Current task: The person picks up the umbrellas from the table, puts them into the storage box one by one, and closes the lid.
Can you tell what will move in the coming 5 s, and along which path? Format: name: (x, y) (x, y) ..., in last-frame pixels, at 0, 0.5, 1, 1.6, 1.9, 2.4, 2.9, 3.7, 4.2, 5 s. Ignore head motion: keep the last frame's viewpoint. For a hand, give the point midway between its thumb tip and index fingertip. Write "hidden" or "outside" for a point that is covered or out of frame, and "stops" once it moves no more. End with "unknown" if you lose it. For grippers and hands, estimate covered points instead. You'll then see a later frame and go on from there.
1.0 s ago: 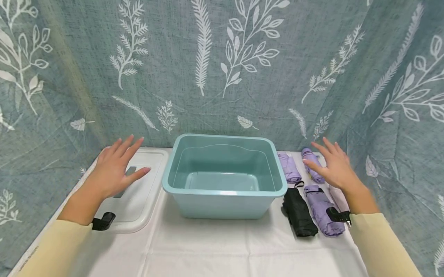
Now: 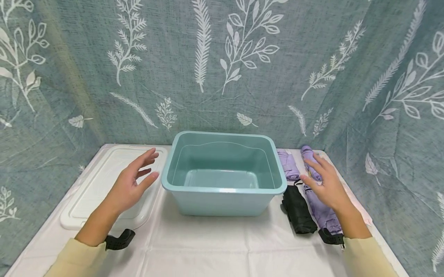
left hand: (151, 160) (157, 156) (159, 156) (162, 159) stops
right hand: (292, 168) (291, 175) (287, 185) (282, 192) (280, 195) (280, 199) (277, 200) (273, 201) (273, 201) (278, 195)

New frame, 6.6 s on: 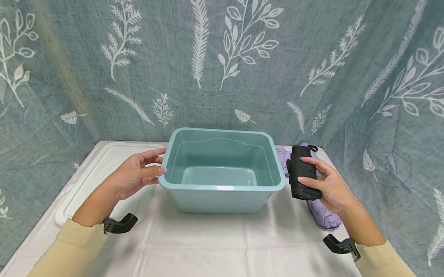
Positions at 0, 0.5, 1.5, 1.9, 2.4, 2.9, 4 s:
black folded umbrella: (304, 173) (301, 164) (277, 154) (268, 148) (257, 143) (247, 143) (229, 148)
right hand: (289, 168) (286, 159) (260, 150) (251, 143) (241, 139) (231, 139) (213, 144)

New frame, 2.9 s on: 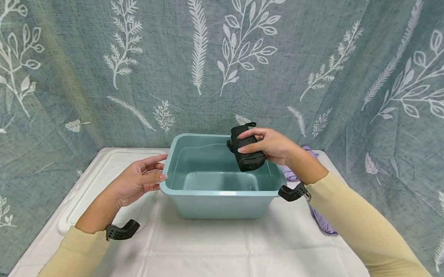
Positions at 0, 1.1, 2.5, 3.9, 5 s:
black folded umbrella: (247, 148) (229, 152) (209, 169) (201, 181) (195, 180)
right hand: (231, 144) (214, 149) (193, 166) (186, 179) (185, 181)

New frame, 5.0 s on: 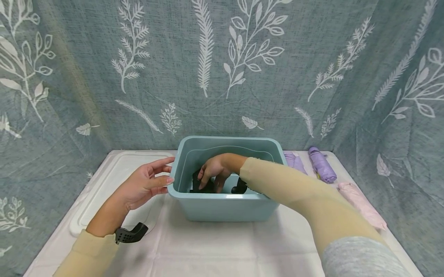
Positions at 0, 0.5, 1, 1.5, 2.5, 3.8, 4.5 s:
right hand: (192, 183) (189, 183) (187, 179) (185, 183) (201, 154) (263, 156) (298, 169)

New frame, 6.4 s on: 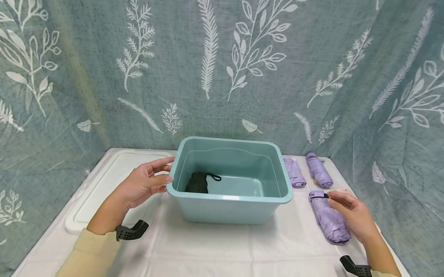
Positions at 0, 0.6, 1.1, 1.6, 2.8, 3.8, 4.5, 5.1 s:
lavender folded umbrella with black trim: (329, 216) (329, 216) (329, 216) (332, 216) (330, 214) (328, 206) (324, 192) (326, 188)
right hand: (316, 195) (312, 204) (310, 207) (307, 208) (302, 208) (306, 197) (306, 187) (304, 184)

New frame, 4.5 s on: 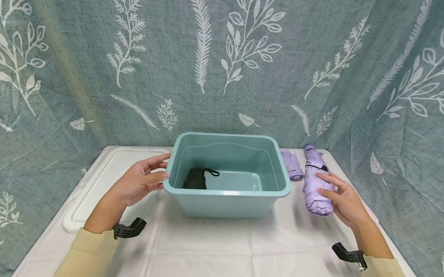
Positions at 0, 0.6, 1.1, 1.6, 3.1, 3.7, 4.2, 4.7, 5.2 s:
lavender folded umbrella with black trim: (318, 188) (316, 183) (313, 180) (308, 176) (273, 155) (260, 149) (250, 147) (241, 148) (233, 152)
right hand: (304, 181) (302, 178) (298, 176) (295, 172) (262, 149) (247, 143) (236, 140) (226, 141) (218, 145)

